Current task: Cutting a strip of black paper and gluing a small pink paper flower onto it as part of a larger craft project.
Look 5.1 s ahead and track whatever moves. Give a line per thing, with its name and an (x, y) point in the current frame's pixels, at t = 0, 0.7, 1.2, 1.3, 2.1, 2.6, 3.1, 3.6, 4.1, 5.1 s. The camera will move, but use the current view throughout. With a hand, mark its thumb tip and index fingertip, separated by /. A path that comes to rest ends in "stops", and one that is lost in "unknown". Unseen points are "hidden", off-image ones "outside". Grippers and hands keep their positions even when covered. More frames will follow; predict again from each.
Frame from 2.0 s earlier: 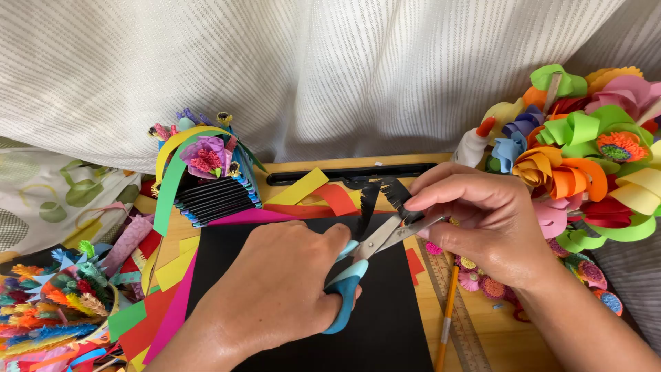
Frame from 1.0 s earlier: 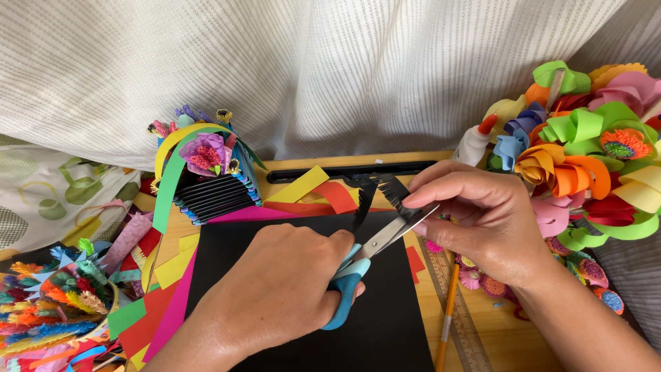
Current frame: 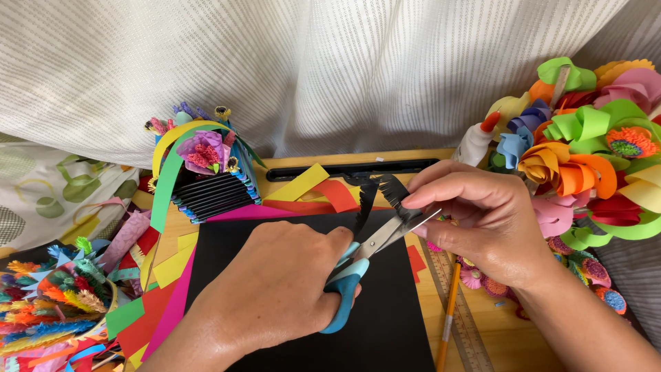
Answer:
blue-handled scissors: (364, 250) (364, 250) (359, 250) (359, 251) (361, 249) (360, 249) (360, 250) (358, 251) (330, 246) (336, 265)
fringed black paper strip: (382, 182) (382, 180) (384, 180) (383, 180) (380, 179) (380, 178) (381, 178) (385, 170) (399, 159) (393, 151)
left hand: (351, 283)/(330, 270) (351, 279)/(329, 272) (346, 279)/(325, 261) (345, 280)/(325, 264) (348, 278)/(328, 267) (350, 279)/(328, 268) (349, 279)/(326, 271) (337, 280)/(320, 262) (298, 269)/(297, 241) (297, 254)/(321, 244)
right hand: (419, 231)/(408, 207) (418, 229)/(409, 205) (430, 230)/(412, 202) (426, 231)/(411, 203) (415, 229)/(405, 202) (413, 228)/(405, 200) (413, 229)/(406, 200) (431, 228)/(414, 194) (424, 200)/(424, 179) (429, 201)/(415, 164)

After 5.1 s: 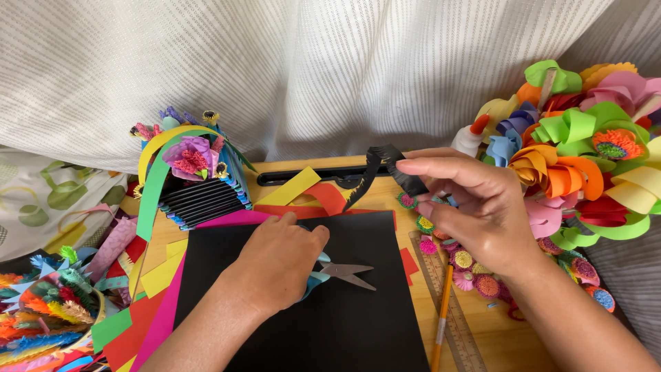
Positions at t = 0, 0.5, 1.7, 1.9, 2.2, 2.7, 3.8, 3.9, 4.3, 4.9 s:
blue-handled scissors: (328, 270) (326, 260) (322, 235) (319, 233) (317, 233) (326, 234) (338, 236) (340, 236) stops
fringed black paper strip: (382, 155) (382, 160) (369, 153) (369, 137) (373, 135) (374, 144) (372, 155) (369, 157) (363, 163) (360, 171)
left hand: (288, 260)/(313, 249) (282, 279)/(306, 242) (272, 269)/(297, 226) (276, 270)/(299, 219) (281, 273)/(285, 233) (302, 275)/(299, 226) (320, 278)/(303, 244) (324, 279)/(304, 245) (329, 278)/(307, 248) (327, 280)/(314, 248)
right hand: (420, 205)/(404, 168) (418, 196)/(410, 171) (418, 199)/(401, 169) (413, 203)/(399, 166) (410, 207)/(402, 169) (408, 202)/(406, 177) (406, 208)/(400, 188) (403, 211)/(397, 191) (397, 218)/(391, 195) (394, 221)/(386, 200)

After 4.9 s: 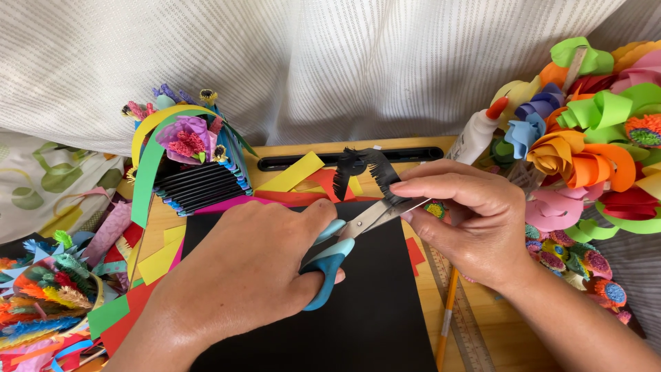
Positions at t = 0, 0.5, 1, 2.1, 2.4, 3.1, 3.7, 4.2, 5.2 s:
blue-handled scissors: (350, 229) (348, 234) (321, 233) (335, 271) stops
fringed black paper strip: (370, 157) (373, 152) (386, 136) (357, 156) (360, 151) (381, 214) (372, 217) (354, 308) (354, 308)
white glue bottle with orange tip: (473, 138) (473, 138) (473, 138) (473, 138) (473, 138) (473, 138) (473, 138) (473, 138) (449, 153)
left hand: (332, 271)/(318, 237) (306, 277)/(311, 243) (270, 258)/(292, 217) (440, 270)/(446, 260) (572, 349)/(583, 293) (416, 231)/(424, 158) (337, 196)/(356, 193) (320, 245)/(331, 205) (333, 178)/(324, 166)
right hand: (405, 211)/(397, 189) (416, 215)/(401, 185) (415, 194)/(415, 166) (392, 194)/(374, 179) (397, 189)/(373, 176) (395, 216)/(387, 201) (419, 161)/(417, 143) (426, 173)/(450, 127) (431, 149)/(450, 126)

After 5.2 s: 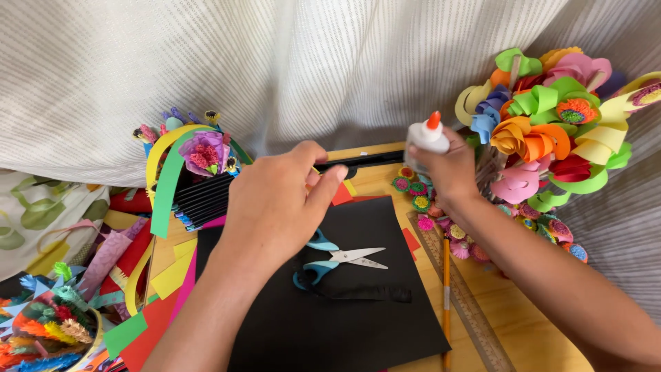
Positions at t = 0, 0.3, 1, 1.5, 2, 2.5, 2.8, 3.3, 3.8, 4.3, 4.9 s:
white glue bottle with orange tip: (427, 145) (384, 189) (345, 148) (355, 147) (386, 134) (422, 133) (433, 131) (429, 134) (432, 134) (440, 125) (438, 126)
small pink paper flower: (424, 222) (424, 222) (424, 222) (422, 223) (428, 242) (429, 247) stops
left hand: (337, 171)/(325, 165) (364, 163)/(374, 181) (350, 166)/(335, 146) (354, 162)/(340, 146) (368, 164)/(353, 151) (388, 181)/(368, 162) (395, 185)/(376, 169) (401, 189)/(379, 171) stops
right hand: (409, 148)/(422, 127) (374, 210)/(368, 182) (420, 234)/(422, 218) (424, 232)/(418, 217) (424, 253)/(428, 232) (425, 259)/(427, 237) stops

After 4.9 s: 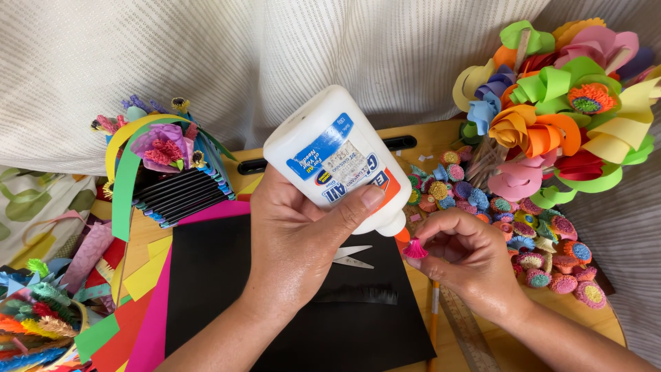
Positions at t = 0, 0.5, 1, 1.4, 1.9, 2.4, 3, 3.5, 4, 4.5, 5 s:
white glue bottle with orange tip: (339, 163) (349, 167) (352, 168) (347, 166) (323, 154) (399, 125) (437, 106) (450, 111) (456, 114) (445, 129) (445, 129)
small pink paper flower: (415, 250) (411, 252) (412, 252) (414, 249) (415, 244) (386, 309) hidden hidden hidden hidden hidden
left hand: (379, 194)/(356, 174) (390, 200)/(370, 181) (392, 202)/(368, 176) (390, 200)/(369, 181) (353, 172)/(335, 152) (406, 136)/(425, 121) (435, 142)/(441, 136) (451, 151)/(464, 143) (456, 165)/(459, 159) (525, 305)/(532, 305) (528, 330)/(497, 332)
right hand: (411, 260)/(418, 240) (409, 262)/(416, 242) (409, 261)/(415, 242) (411, 259)/(417, 238) (420, 246)/(419, 236) (399, 336)/(389, 320) (399, 355)/(369, 354) outside/(355, 361) outside/(297, 361) (303, 355)/(312, 357) outside/(299, 368)

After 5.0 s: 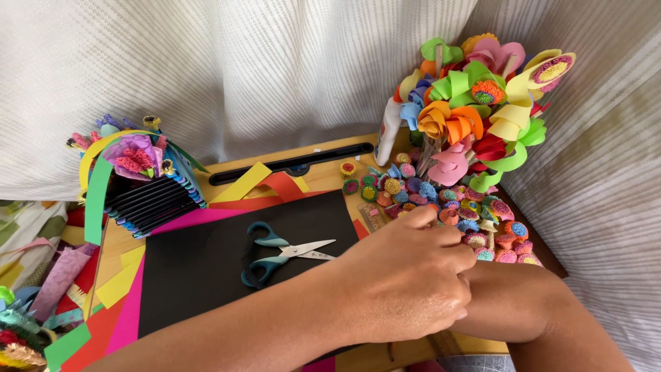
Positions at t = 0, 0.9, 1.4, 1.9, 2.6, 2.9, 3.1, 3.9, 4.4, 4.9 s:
fringed black paper strip: hidden (345, 280) (333, 213) (311, 236) (314, 235) (332, 231) (342, 229) (330, 216) (348, 207) (335, 205)
small pink paper flower: hidden (364, 224) (390, 201) (386, 260) (377, 266) (372, 269) (373, 260) (351, 240) (362, 223) (353, 230)
left hand: (463, 289)/(439, 296) (325, 280)/(327, 277) (325, 225)/(330, 223) (317, 158)/(357, 228) (271, 232)/(277, 250) (343, 242)/(351, 226) (347, 235)/(351, 228) (323, 220)/(330, 220) (345, 219)/(347, 220) (337, 212)/(335, 216)
right hand: (259, 361)/(266, 352) (366, 227)/(368, 216) (385, 214)/(392, 194) (382, 268)/(377, 251) (377, 275)/(370, 260) (372, 277)/(363, 260) (372, 270)/(365, 254) (356, 248)/(345, 235) (361, 234)/(361, 215) (356, 231)/(352, 224)

